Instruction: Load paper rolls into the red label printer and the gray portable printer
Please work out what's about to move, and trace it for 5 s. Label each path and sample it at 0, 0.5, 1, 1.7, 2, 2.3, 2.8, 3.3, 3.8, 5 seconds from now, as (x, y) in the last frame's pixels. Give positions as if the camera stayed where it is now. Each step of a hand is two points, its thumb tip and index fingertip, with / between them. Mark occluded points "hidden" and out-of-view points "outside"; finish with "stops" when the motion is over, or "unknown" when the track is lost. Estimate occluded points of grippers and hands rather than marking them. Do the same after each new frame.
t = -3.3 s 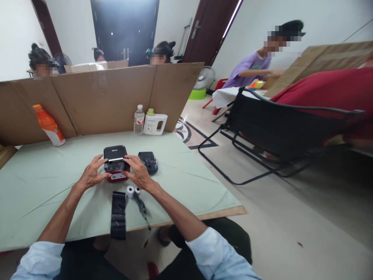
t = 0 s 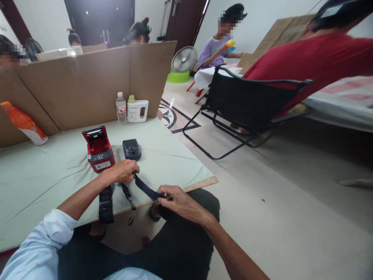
paper roll with dark gray tail: (135, 172) (128, 176) stops
wide black paper roll: (105, 192) (105, 192) (105, 192) (106, 188) (97, 184) (96, 180) (96, 175) (97, 174) (96, 154) (98, 155)
left hand: (130, 174)/(137, 175) (122, 174)/(131, 171) (96, 188)/(105, 179) (104, 191)/(108, 184) (98, 187)/(99, 179) (96, 185)/(97, 173) (94, 183)/(97, 169) (91, 180)/(98, 170) (89, 154)/(96, 148) (94, 151)/(99, 149)
right hand: (159, 199)/(160, 202) (152, 202)/(154, 206) (128, 188)/(126, 192) (116, 184)/(113, 182) (110, 181)/(107, 177) (100, 180)/(98, 173) (101, 173)/(99, 169) (101, 174)/(100, 166) (101, 168)/(99, 165) (100, 163)/(99, 161)

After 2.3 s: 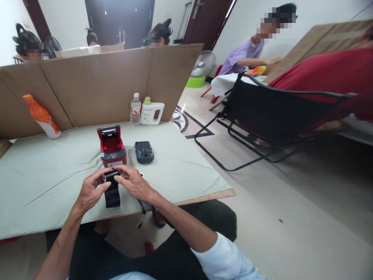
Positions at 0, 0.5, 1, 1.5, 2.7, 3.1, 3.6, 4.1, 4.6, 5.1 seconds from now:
wide black paper roll: (111, 177) (112, 172) (113, 171) (111, 150) (112, 152) (112, 149) (113, 153) (115, 153) (113, 154) hidden
left hand: (110, 181)/(111, 170) (108, 179)/(112, 166) (105, 176)/(114, 167) (102, 150)/(110, 145) (107, 147)/(111, 147) (109, 148)/(113, 146) (113, 148)/(114, 153) (113, 148)/(113, 154) (101, 136)/(99, 127) (107, 163)/(106, 149)
right hand: (114, 177)/(111, 170) (117, 170)/(113, 167) (116, 171)/(114, 163) (115, 166)/(113, 162) (114, 161)/(112, 158) (114, 160)/(113, 158) (112, 161)/(112, 158) (114, 165)/(114, 163) (116, 165)/(114, 166) (115, 166)/(115, 167)

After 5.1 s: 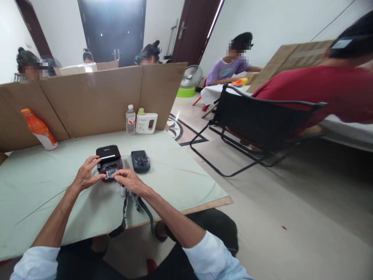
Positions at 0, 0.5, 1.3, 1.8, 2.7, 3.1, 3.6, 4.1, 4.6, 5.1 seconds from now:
red and black label printer: (109, 162) (110, 162) (109, 162) (109, 163) (109, 162) (109, 162) (111, 162) (105, 165) (74, 172) (66, 174)
left hand: (104, 174)/(103, 160) (103, 173)/(104, 162) (103, 173)/(104, 162) (103, 173)/(100, 159) (104, 174)/(102, 160) (104, 174)/(103, 162) (106, 176)/(103, 161) (100, 179)/(97, 163) (68, 187)/(65, 170) (61, 189)/(56, 174)
right hand: (112, 177)/(112, 179) (115, 179)/(114, 181) (118, 175)/(115, 159) (120, 176)/(116, 158) (121, 174)/(117, 158) (121, 174)/(117, 159) (121, 175)/(117, 165) (116, 177)/(110, 169) (85, 183)/(84, 175) (78, 186)/(76, 177)

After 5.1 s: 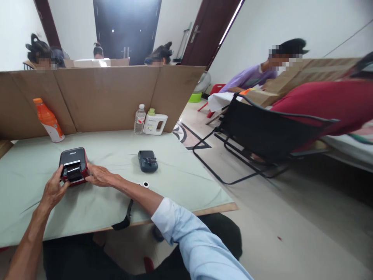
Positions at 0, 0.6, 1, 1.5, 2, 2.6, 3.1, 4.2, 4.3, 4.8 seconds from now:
gray portable printer: (147, 161) (147, 161) (149, 157) (149, 157) (150, 158) (150, 158) (151, 158) (144, 156) (137, 156) (119, 162)
left hand: (68, 180)/(63, 164) (84, 170)/(84, 156) (127, 163)/(130, 154) (141, 168)/(140, 150) (136, 173)/(137, 169) (132, 187)/(137, 180) (130, 187)/(136, 183) (136, 168)/(138, 161) (129, 168)/(131, 161) (115, 173)/(115, 165)
right hand: (86, 178)/(84, 169) (161, 147)/(158, 146) (159, 153)/(155, 153) (158, 155)/(154, 154) (159, 156)/(154, 155) (160, 157)/(155, 156) (159, 157)/(155, 156) (151, 157)/(146, 159) (145, 158)/(140, 160) (127, 162)/(122, 159)

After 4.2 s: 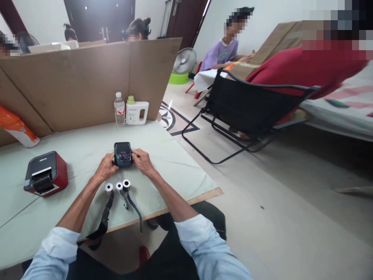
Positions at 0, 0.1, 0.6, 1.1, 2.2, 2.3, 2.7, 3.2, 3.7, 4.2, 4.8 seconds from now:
gray portable printer: (122, 154) (116, 156) (98, 165) stops
left hand: (116, 167)/(118, 160) (109, 169)/(111, 161) (95, 176)/(95, 168) (92, 171)/(92, 157) (88, 165)/(91, 165) (88, 164)/(90, 166) stops
right hand: (132, 154)/(128, 156) (125, 155)/(121, 158) (107, 163)/(102, 160) (106, 168)/(103, 159) (105, 175)/(102, 159) stops

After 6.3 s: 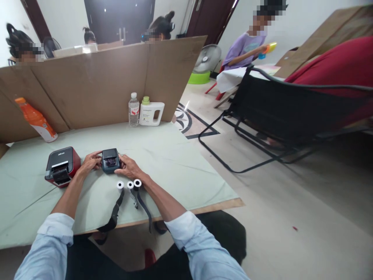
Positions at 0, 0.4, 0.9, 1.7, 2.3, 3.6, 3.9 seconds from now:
small dark paper roll: hidden hidden (111, 160) (110, 158) (107, 148) (146, 177) (144, 181)
left hand: (102, 160)/(103, 151) (104, 158)/(103, 149) (103, 145)/(103, 147) (106, 160)/(111, 156) (105, 150)/(109, 149) (143, 177)/(149, 181) (144, 179)/(150, 179)
right hand: (115, 172)/(114, 159) (115, 172)/(114, 158) (114, 171)/(114, 160) (115, 167)/(114, 159) (116, 164)/(115, 154) (155, 184)/(152, 185) (154, 198)/(148, 192)

